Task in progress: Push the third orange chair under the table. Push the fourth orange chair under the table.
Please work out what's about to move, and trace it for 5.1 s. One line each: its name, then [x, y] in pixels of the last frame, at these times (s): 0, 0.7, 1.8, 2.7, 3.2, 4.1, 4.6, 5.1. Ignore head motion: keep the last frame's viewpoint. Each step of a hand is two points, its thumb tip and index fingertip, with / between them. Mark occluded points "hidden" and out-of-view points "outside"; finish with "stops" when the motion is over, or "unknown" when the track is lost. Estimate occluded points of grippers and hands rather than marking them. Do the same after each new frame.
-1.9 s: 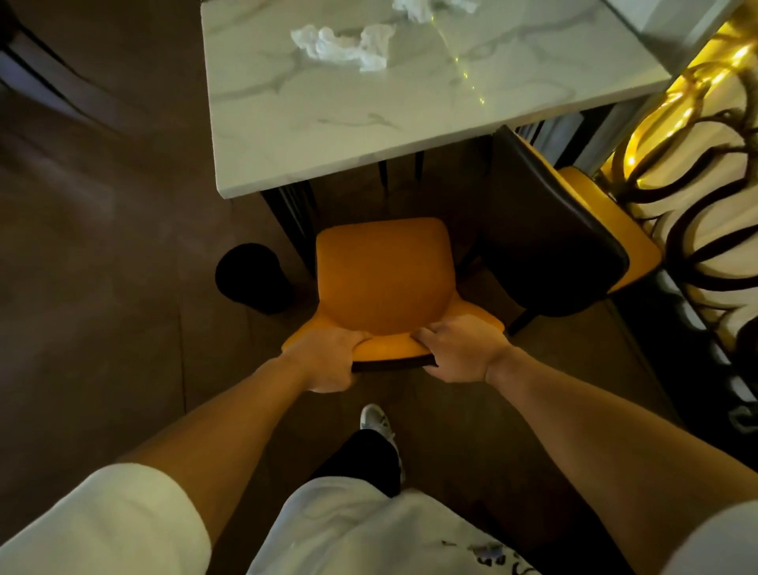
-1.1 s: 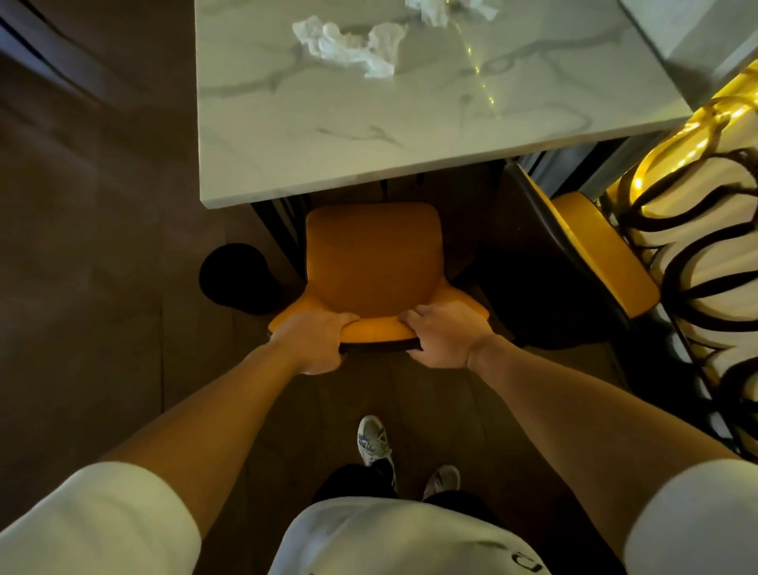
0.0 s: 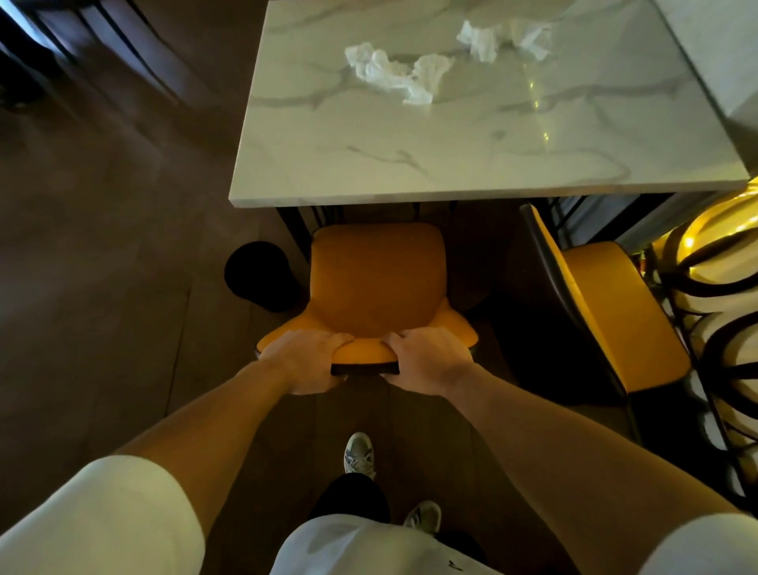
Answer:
orange chair with black back: [374, 306] [371, 274] [358, 243] [354, 221] [353, 207] [356, 208] [374, 224] [374, 224]
left hand: [352, 370]/[360, 332] [350, 320]/[359, 295] [342, 269]/[349, 247] [339, 226]/[342, 200] [340, 203]/[342, 182] [344, 216]/[340, 196] [419, 238]/[442, 203] [498, 287]/[551, 252]
right hand: [378, 366]/[385, 340] [373, 316]/[378, 294] [361, 266]/[367, 246] [361, 221]/[371, 204] [362, 203]/[375, 187] [365, 211]/[378, 190] [475, 271]/[502, 225] [550, 350]/[600, 316]

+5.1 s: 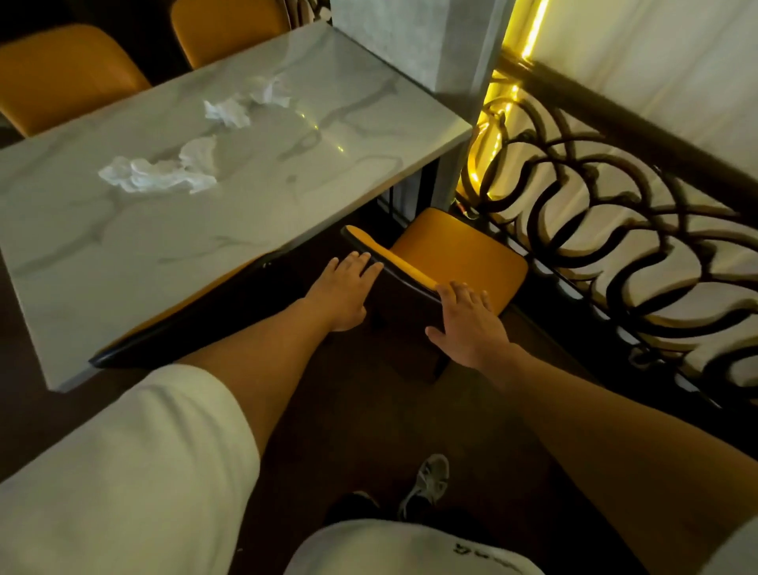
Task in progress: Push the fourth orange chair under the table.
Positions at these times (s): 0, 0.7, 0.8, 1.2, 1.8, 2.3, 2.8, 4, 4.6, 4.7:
orange chair with black back: [441, 270] [440, 276] [441, 276] [439, 276] [408, 296] [397, 305] [402, 306] [442, 308] [429, 297] [428, 295]
left hand: [361, 306]/[378, 257] [367, 275]/[402, 248] [367, 272]/[396, 260] [368, 268]/[387, 268] [370, 334]/[391, 310] [383, 364]/[391, 327] [412, 362]/[409, 328] [546, 348]/[517, 318] [523, 325]/[496, 295] [520, 320]/[494, 288]
right hand: [425, 328]/[439, 281] [414, 303]/[423, 276] [416, 303]/[423, 275] [418, 301]/[423, 274] [430, 340]/[418, 318] [442, 350]/[423, 330] [462, 347]/[436, 325] [569, 311]/[532, 300] [543, 295]/[507, 281] [538, 291]/[504, 277]

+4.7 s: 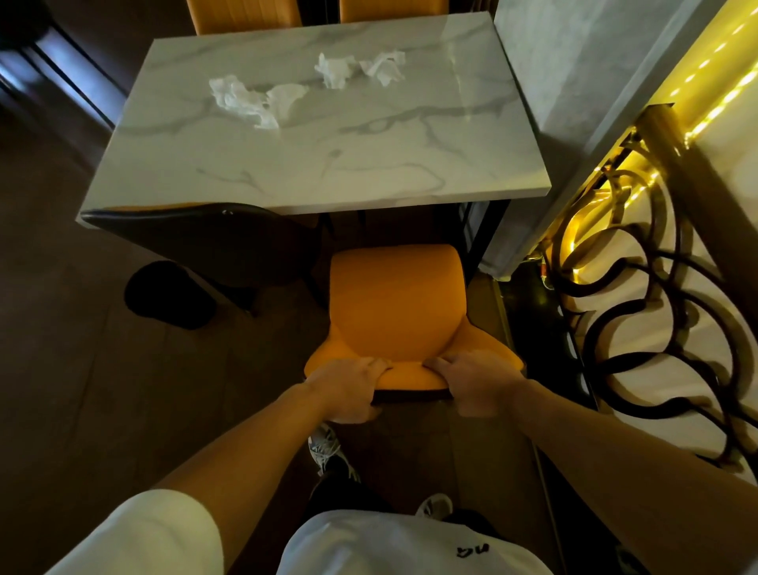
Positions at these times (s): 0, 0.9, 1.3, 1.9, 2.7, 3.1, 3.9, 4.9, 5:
orange chair with black back: [400, 327] [401, 297] [402, 289] [403, 274] [405, 267] [405, 261] [406, 247] [414, 247] [416, 249]
left hand: [387, 404]/[395, 356] [387, 336]/[396, 301] [388, 316]/[397, 283] [391, 288]/[398, 257] [393, 248]/[398, 222] [392, 232]/[397, 208] [394, 212]/[398, 190] stops
right hand: [439, 391]/[420, 353] [430, 329]/[420, 297] [429, 309]/[421, 283] [427, 282]/[421, 263] [426, 239]/[416, 217] [426, 220]/[417, 202] [428, 202]/[422, 187] stops

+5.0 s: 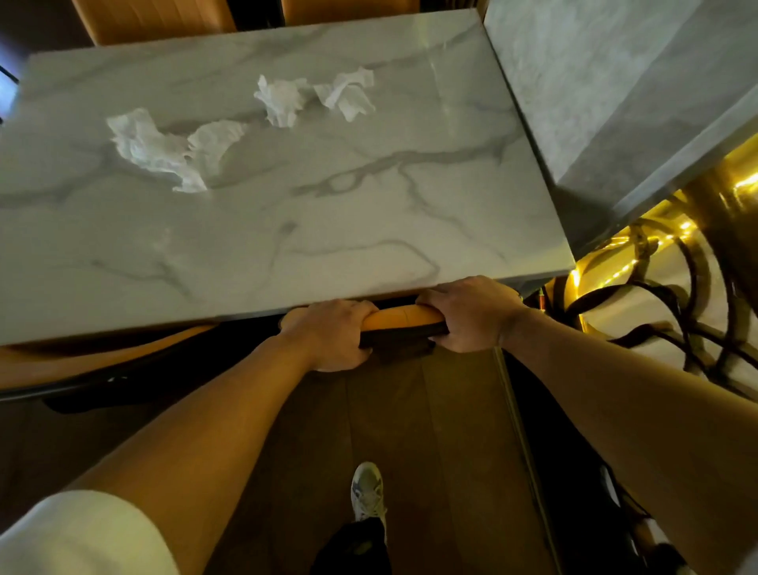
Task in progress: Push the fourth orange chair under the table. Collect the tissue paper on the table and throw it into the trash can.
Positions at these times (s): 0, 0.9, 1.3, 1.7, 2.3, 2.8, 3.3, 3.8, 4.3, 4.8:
orange chair with black back: [403, 326] [394, 330] [383, 342] stops
left hand: [376, 349]/[379, 309] [352, 378]/[342, 314] [299, 516]/[268, 441] outside/[117, 546] outside outside outside outside outside outside
right hand: [426, 337]/[415, 301] [423, 386]/[432, 311] [399, 476]/[409, 401] [248, 571]/[263, 468] outside outside outside outside outside outside

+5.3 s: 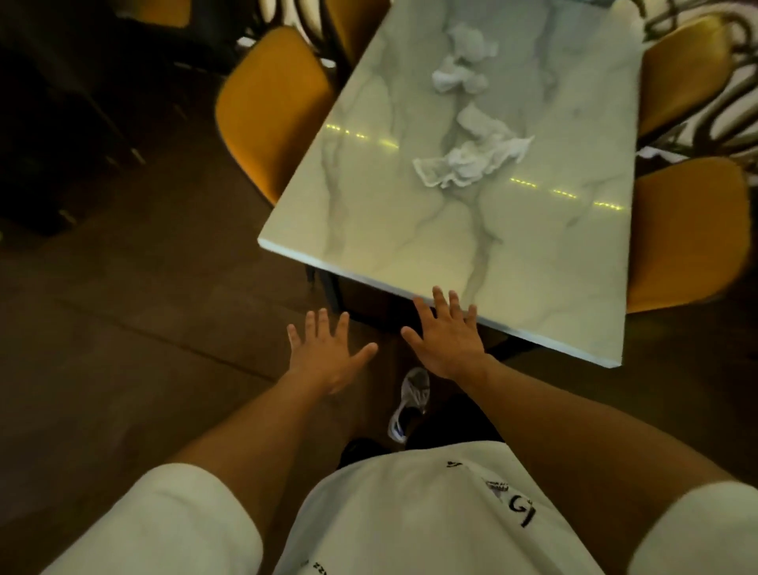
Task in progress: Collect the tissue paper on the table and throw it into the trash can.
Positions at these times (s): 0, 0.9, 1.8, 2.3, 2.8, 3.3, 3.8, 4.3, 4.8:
crumpled white tissue: [444, 170] [444, 170] [466, 155] [429, 168] [438, 125] [438, 113] [433, 116] [431, 126] [425, 123]
crumpled white tissue: [500, 154] [500, 154] [511, 153] [488, 183] [497, 136] [474, 139] [447, 119] [450, 128] [466, 136]
crumpled white tissue: [483, 123] [483, 123] [483, 123] [483, 123] [474, 119] [467, 126] [442, 105] [445, 117] [465, 115]
crumpled white tissue: [458, 78] [458, 78] [458, 78] [458, 78] [458, 78] [458, 78] [450, 71] [452, 87] [475, 93]
left hand: [375, 340]/[343, 309] [438, 206]/[422, 183] [439, 181]/[453, 168] [420, 173]/[423, 160] [426, 121]/[428, 119] [429, 102]/[429, 103] [428, 110]/[428, 104] [421, 122]/[424, 115] [412, 126]/[414, 116]
right hand: [407, 325]/[420, 291] [479, 221]/[493, 208] [486, 169]/[492, 159] [486, 183]/[488, 177] [485, 134]/[496, 107] [478, 130]/[483, 131] [451, 100]/[452, 99] [453, 118]/[453, 116] [471, 109]/[476, 100]

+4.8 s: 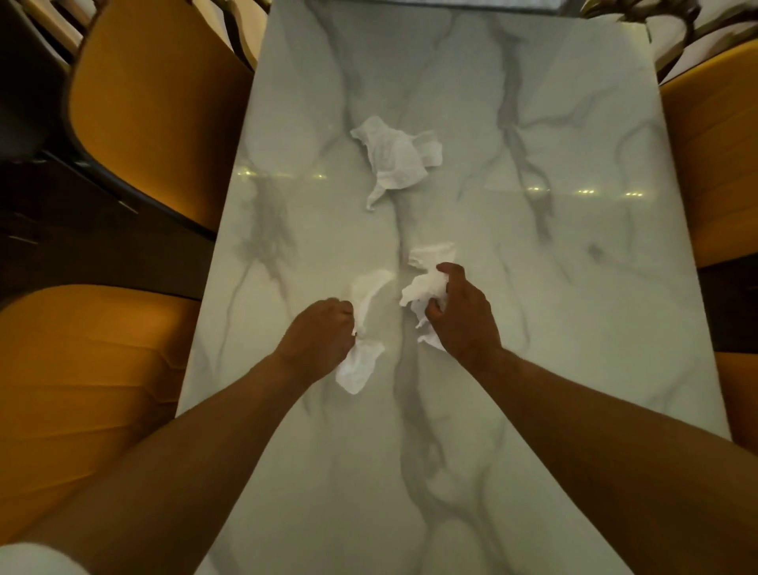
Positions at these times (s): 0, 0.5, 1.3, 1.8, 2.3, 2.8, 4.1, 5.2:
crumpled white tissue: [360, 344] [360, 228] [370, 249] [386, 412] outside outside outside outside
crumpled white tissue: [431, 332] [435, 225] [425, 246] [451, 424] outside outside outside outside
crumpled white tissue: [422, 294] [424, 198] [415, 224] [443, 383] [465, 526] [491, 574] outside outside
crumpled white tissue: [431, 267] [431, 174] [417, 216] [443, 372] [469, 509] [500, 563] outside outside
crumpled white tissue: [396, 157] [396, 157] [383, 196] [386, 348] [394, 489] [412, 550] outside outside
left hand: [339, 346]/[337, 341] [354, 202]/[361, 149] [350, 240]/[352, 233] [364, 395]/[367, 367] [359, 531]/[363, 531] outside outside outside
right hand: [430, 300]/[435, 274] [439, 196]/[444, 158] [424, 222]/[434, 218] [442, 382]/[455, 384] [479, 538]/[480, 508] outside outside outside

